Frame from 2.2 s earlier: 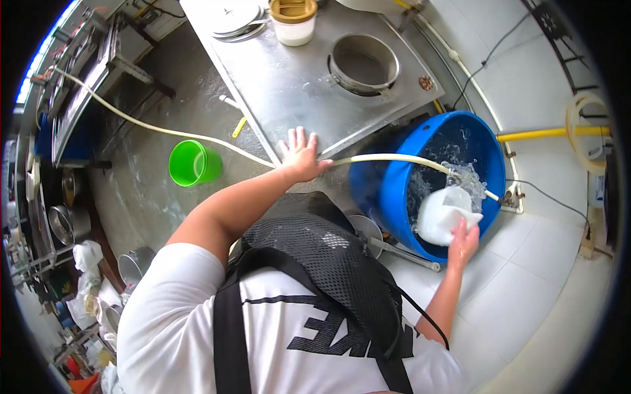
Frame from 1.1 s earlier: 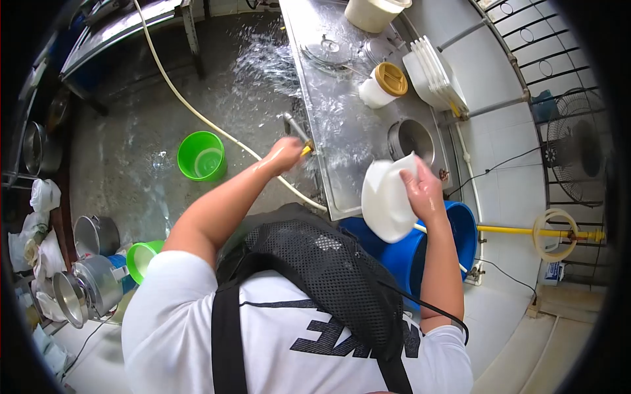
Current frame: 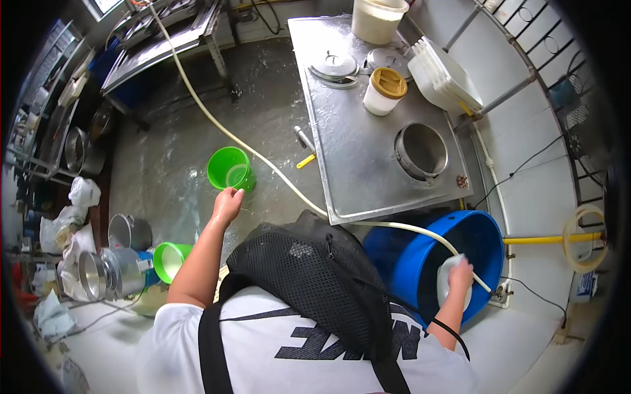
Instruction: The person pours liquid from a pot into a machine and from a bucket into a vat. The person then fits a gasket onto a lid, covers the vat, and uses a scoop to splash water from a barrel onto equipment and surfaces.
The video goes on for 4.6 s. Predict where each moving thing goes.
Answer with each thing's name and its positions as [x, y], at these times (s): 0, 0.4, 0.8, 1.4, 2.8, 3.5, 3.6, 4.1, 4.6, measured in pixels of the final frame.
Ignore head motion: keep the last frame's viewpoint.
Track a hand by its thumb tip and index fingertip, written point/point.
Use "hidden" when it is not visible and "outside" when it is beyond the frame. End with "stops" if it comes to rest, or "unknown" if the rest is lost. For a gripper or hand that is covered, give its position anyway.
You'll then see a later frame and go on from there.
white plastic jug scoop: [451, 281] [449, 282] [447, 284] [444, 286] [243, 156] [433, 289] [438, 297] [444, 293] [454, 286]
left hand: [242, 190]/[237, 195] [226, 216]/[219, 219] [222, 236]/[215, 240] [266, 189]/[263, 191] [213, 153]/[215, 151] [185, 208]/[179, 208] [180, 210]/[174, 206] [178, 228]/[181, 232] [215, 236]/[215, 242]
right hand: [455, 268]/[463, 260] [420, 284]/[426, 277] [416, 270]/[418, 271] [460, 285]/[461, 286] [246, 130]/[256, 112] [428, 288]/[433, 285] [421, 284]/[425, 284] [419, 268]/[417, 270] [467, 280]/[466, 290]

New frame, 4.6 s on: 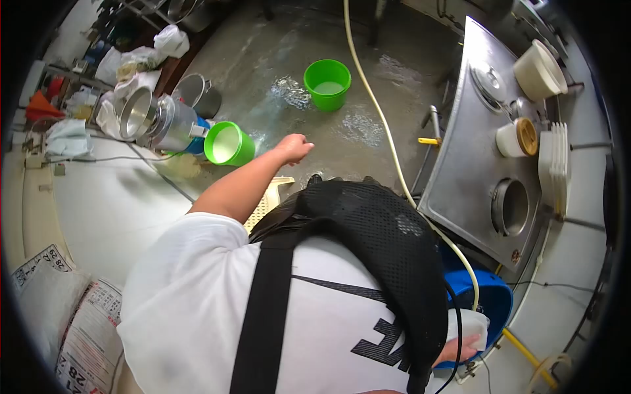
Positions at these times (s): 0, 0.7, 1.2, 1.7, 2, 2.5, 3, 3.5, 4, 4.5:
white plastic jug scoop: [465, 333] [453, 170] [406, 113] [474, 61] [494, 104] [500, 105] hidden hidden hidden [499, 100]
green plastic bucket: [229, 144] [229, 144] [229, 144] [229, 144] [229, 144] [229, 144] [229, 144] [226, 145] [241, 134] [269, 75]
left hand: [313, 146]/[306, 152] [244, 146]/[240, 150] [222, 124]/[222, 131] [235, 77]/[232, 83] [240, 107]/[232, 112] [226, 122]/[222, 132] [218, 151]/[219, 165] [221, 159]/[224, 164] [232, 148]/[233, 148] [240, 81]/[235, 84]
right hand: [478, 335]/[468, 344] [488, 162]/[481, 173] [388, 72]/[400, 74] [476, 19]/[487, 28] [510, 83]/[522, 98] [476, 84]/[492, 100] [273, 73]/[278, 73] [230, 130]/[237, 125] [254, 119]/[256, 118] [296, 68]/[298, 70]

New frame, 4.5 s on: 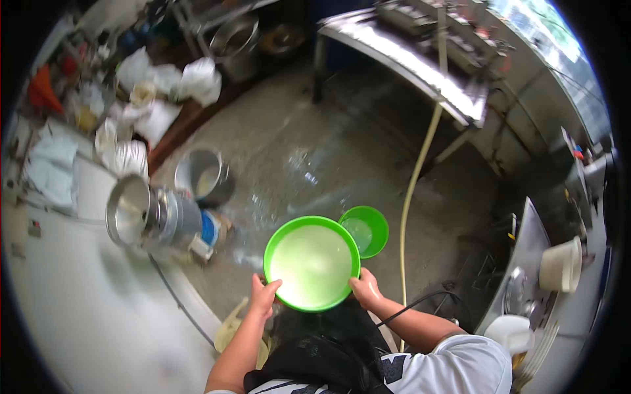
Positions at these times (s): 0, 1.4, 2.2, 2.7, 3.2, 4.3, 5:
green plastic bucket: [312, 264] outside outside outside outside stops
left hand: [279, 283]/[269, 276] outside outside outside unknown
right hand: [351, 279]/[350, 275] outside outside outside stops

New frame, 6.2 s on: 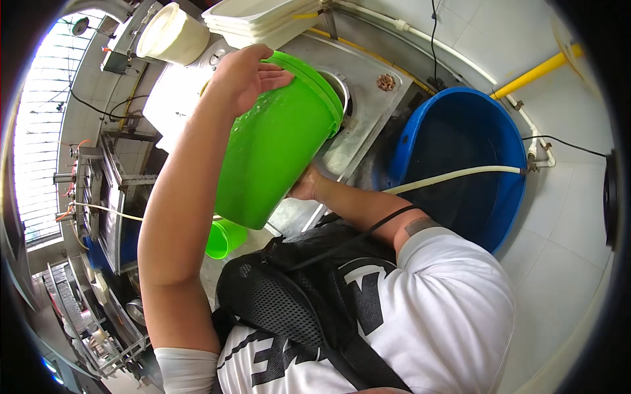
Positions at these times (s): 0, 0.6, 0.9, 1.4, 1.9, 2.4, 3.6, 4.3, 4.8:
white plastic jug scoop: [191, 140] [191, 140] [191, 140] [191, 140] [191, 140] [191, 140] [465, 204] [441, 202] [391, 242]
green plastic bucket: [276, 140] [232, 174] [178, 265] [217, 275] [244, 232] [248, 209] stops
left hand: [269, 50]/[269, 60] [145, 196]/[163, 179] [152, 306]/[156, 300] [215, 297]/[217, 297] [238, 244]/[240, 248] [237, 268]/[239, 271] [255, 253]/[250, 248] [279, 231]/[274, 222] [327, 207]/[324, 192]
right hand: [294, 143]/[266, 159] [279, 153]/[264, 165] [202, 228]/[202, 221] [249, 234]/[237, 207] [251, 226]/[237, 208] [185, 179]/[181, 158] [447, 203]/[450, 192] [447, 208]/[449, 210] [355, 243]/[362, 217]

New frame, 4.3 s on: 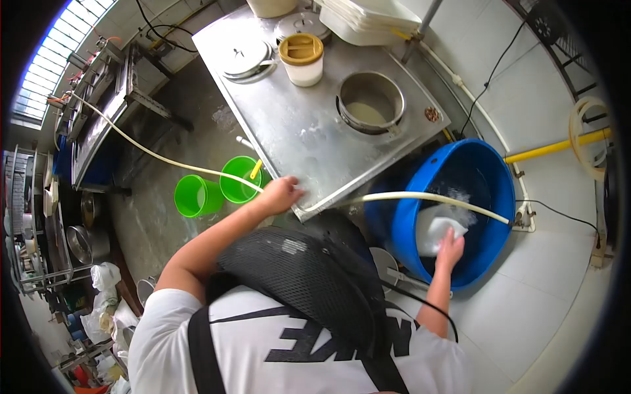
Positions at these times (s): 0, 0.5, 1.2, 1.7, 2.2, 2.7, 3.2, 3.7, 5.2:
white plastic jug scoop: [439, 229] [415, 232] [310, 101] [299, 73] [309, 72] stops
round metal lid with handle: [245, 57] [245, 57] [245, 57] [239, 63] [179, 94] [211, 113] [293, 134] [299, 141] [290, 137]
white rubber gasket ring: [247, 64] [247, 64] [247, 64] [247, 64] [251, 68] [294, 144] [378, 171] [316, 105] [297, 138]
left hand: [301, 192]/[296, 183] [355, 188]/[350, 177] [271, 53]/[275, 57] [229, 84]/[226, 89] [170, 135]/[170, 142] [197, 164]/[197, 174] [299, 188]/[304, 197] [282, 167]/[288, 176] [261, 130]/[256, 135]
right hand: [451, 229]/[449, 233] [406, 210]/[420, 188] [292, 91]/[311, 73] [287, 52]/[285, 31] [253, 87]/[252, 80] [312, 174]/[315, 171] [385, 175]/[392, 155] [350, 94]/[347, 101] [313, 123]/[325, 117]

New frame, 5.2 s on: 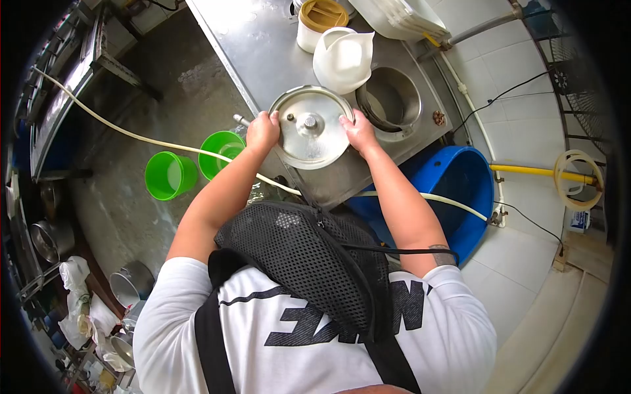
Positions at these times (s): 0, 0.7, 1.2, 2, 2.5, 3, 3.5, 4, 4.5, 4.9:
round metal lid with handle: [311, 126] [307, 122] [314, 123] [314, 126] [315, 133] [320, 135] [326, 123] [334, 110] [329, 123] [329, 126]
white rubber gasket ring: [311, 125] [307, 122] [314, 124] [315, 127] [315, 133] [320, 136] [327, 124] [333, 109] [329, 122] [329, 125]
left hand: [278, 114]/[268, 119] [313, 164]/[307, 161] [286, 162]/[286, 154] [286, 150]/[287, 141] [274, 148]/[275, 140] [279, 137]/[278, 138] [278, 118]/[275, 121] [260, 81]/[276, 80] [258, 87]/[270, 92] [264, 93]/[260, 102]
right hand: [340, 116]/[349, 110] [338, 131]/[340, 126] [326, 161]/[325, 160] [343, 137]/[365, 116] [339, 167]/[348, 151] [331, 181]/[330, 176] [336, 180]/[332, 169] [346, 187]/[339, 173] [347, 202]/[339, 188] [348, 202]/[340, 198]

